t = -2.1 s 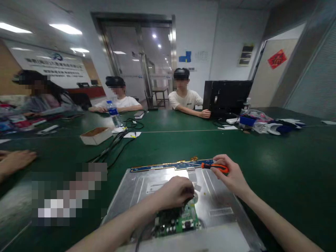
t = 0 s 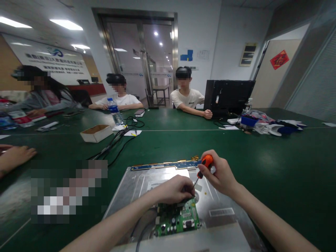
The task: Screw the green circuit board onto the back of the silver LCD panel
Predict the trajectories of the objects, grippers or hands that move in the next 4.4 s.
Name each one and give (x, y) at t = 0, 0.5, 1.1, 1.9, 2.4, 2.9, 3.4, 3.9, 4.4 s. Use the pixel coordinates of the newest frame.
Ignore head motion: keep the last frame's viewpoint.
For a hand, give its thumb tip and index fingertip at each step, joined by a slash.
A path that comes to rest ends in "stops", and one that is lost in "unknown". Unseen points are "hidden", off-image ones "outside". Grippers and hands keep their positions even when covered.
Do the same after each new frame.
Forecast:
orange and black screwdriver: (203, 169) (207, 174) (205, 176) (201, 174) (200, 176) (200, 176) (200, 176) (198, 175) (200, 178)
right hand: (197, 165)/(202, 165) (202, 167)/(205, 168) (200, 172)/(202, 168) (198, 176)/(199, 157) (200, 178)/(198, 158) (199, 178)/(197, 160) (199, 178)/(198, 160) (200, 179)/(196, 159) (198, 178)/(196, 162)

